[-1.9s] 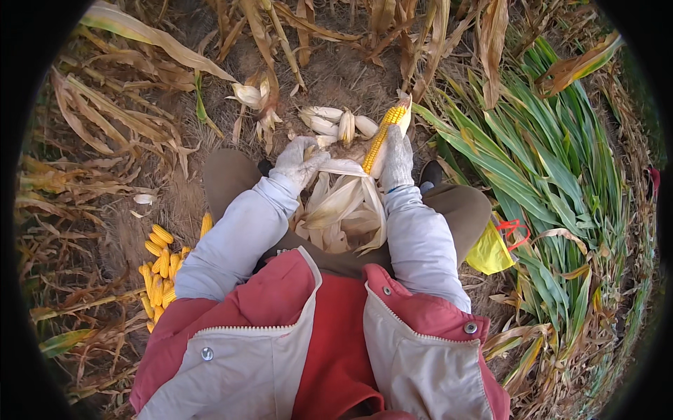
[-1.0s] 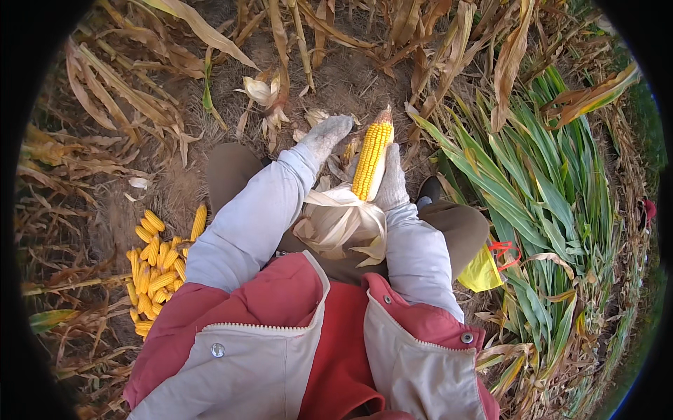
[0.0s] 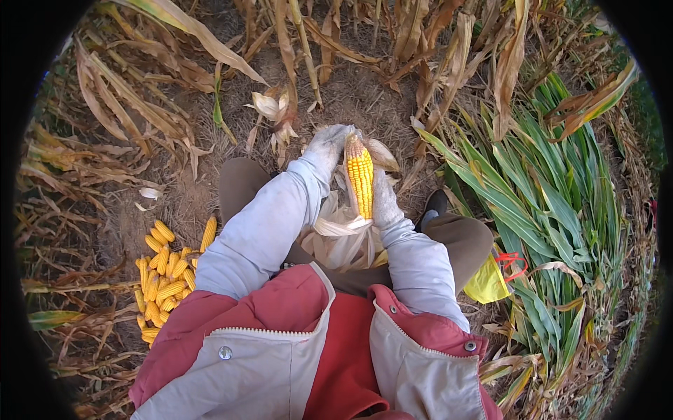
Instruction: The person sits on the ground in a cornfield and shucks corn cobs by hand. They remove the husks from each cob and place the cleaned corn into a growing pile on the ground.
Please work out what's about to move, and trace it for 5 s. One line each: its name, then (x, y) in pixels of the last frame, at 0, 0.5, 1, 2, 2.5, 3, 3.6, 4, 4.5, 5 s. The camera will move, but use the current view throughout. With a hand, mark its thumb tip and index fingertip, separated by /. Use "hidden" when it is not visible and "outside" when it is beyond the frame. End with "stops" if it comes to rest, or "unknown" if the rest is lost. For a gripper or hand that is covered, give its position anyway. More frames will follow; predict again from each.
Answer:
yellow corn cob: (360, 177) (361, 178) (361, 176) (397, 163) (383, 175) (375, 179) (408, 176) (396, 175) (395, 178) (385, 186)
bunch of pale corn husks: (343, 231) (350, 233) (351, 232) (334, 158) (356, 227) (351, 229) (364, 227) (359, 229) (355, 235) (364, 241)
left hand: (347, 128)/(356, 133) (350, 135)/(356, 139) (351, 141)/(360, 143) (308, 127)/(301, 119) (372, 168)/(369, 162) (375, 156)/(370, 150) (391, 204)/(396, 185) (391, 199)/(397, 186) (386, 204)/(391, 192) (365, 226)/(366, 220)
right hand: (378, 170)/(359, 168) (378, 174)/(365, 172) (385, 167)/(371, 162) (395, 162)/(398, 152) (381, 170)/(383, 157) (373, 175)/(374, 160) (417, 163)/(406, 157) (412, 166)/(401, 157) (396, 164)/(395, 156) (394, 164)/(385, 164)

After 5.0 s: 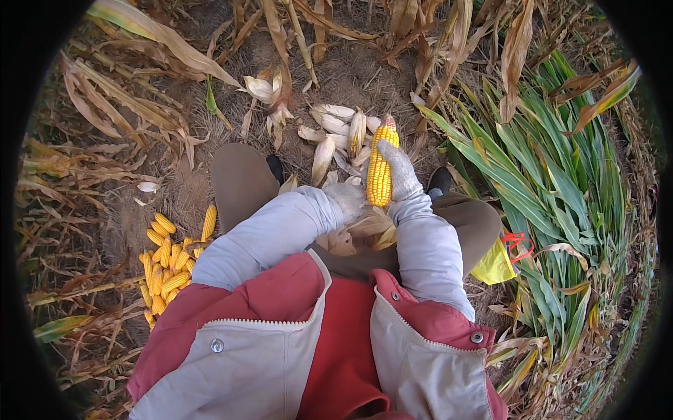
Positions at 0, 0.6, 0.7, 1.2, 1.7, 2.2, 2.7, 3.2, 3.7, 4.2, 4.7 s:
yellow corn cob: (382, 163) (403, 150) (405, 152) (428, 147) (351, 138) (106, 235) hidden hidden hidden hidden hidden
bunch of pale corn husks: (363, 223) (356, 214) (353, 214) (353, 221) (328, 225) hidden hidden hidden hidden hidden hidden
clump of brown corn silk: hidden hidden hidden hidden hidden (163, 165) (335, 156) (335, 163) (428, 115) hidden hidden
left hand: (364, 206)/(365, 200) (379, 176)/(384, 165) (373, 167)/(379, 172) (371, 192)/(368, 181) (352, 150)/(355, 145) (140, 160)/(151, 150) (305, 114)/(348, 120) (311, 110)/(347, 119) (293, 113)/(300, 119) (314, 132)/(313, 133) (333, 154)/(337, 154)
right hand: (391, 139)/(381, 140) (423, 133)/(410, 133) (419, 131)/(411, 131) (446, 132)/(435, 126) (381, 135)/(369, 127) (378, 141)/(370, 141) (346, 170)/(354, 140) (336, 166)/(341, 149) (430, 115)/(434, 106) (466, 111)/(473, 96) (433, 135)/(434, 120)

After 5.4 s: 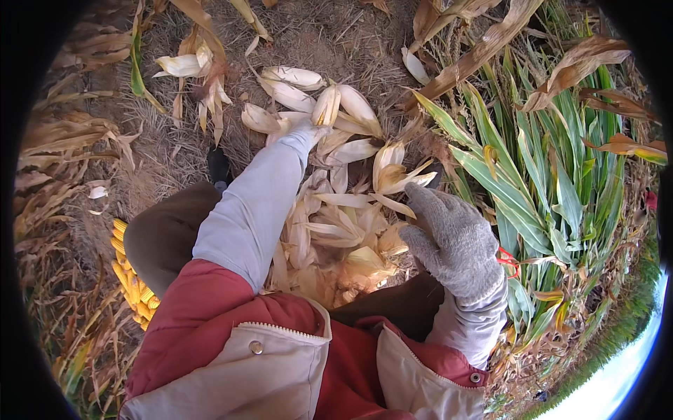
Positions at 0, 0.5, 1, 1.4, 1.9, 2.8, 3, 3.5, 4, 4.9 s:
corn ear in pale husk: (326, 109) (332, 251) (279, 214) (223, 172) (239, 151) (171, 85) (175, 89) (260, 194) (259, 196) (292, 180)
single tan husk leaf: hidden hidden hidden hidden hidden (323, 179) (317, 243) (291, 284) stops
left hand: (339, 137)/(327, 128) (286, 179)/(318, 144) (273, 134)/(287, 98) (216, 50)/(241, 49) (223, 58)/(256, 53) (117, 73)/(135, 62) (121, 68)/(142, 58) (275, 77)/(295, 66) (278, 77)/(286, 71) (276, 95)/(293, 94)
right hand: (414, 236)/(425, 193) (384, 213)/(399, 180) (340, 201)/(351, 190) (305, 190)/(317, 177) (354, 156)/(339, 166) (366, 198)/(382, 185) (355, 266)/(359, 230) (312, 153)/(310, 136) (337, 144)/(307, 145) (345, 133)/(327, 117)

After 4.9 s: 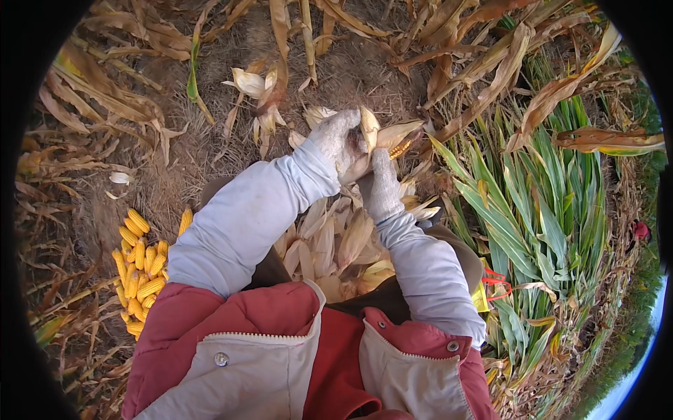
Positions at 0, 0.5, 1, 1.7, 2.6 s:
corn ear in pale husk: (385, 147) (388, 154) (417, 146) (364, 162) (389, 154)
left hand: (356, 113)/(366, 114) (363, 127)/(374, 129) (375, 239)/(370, 247) (366, 119)/(361, 122) (366, 143)/(368, 135)
right hand: (384, 151)/(368, 143) (390, 146)/(382, 140) (437, 134)/(416, 130) (365, 159)/(359, 151) (404, 141)/(386, 135)

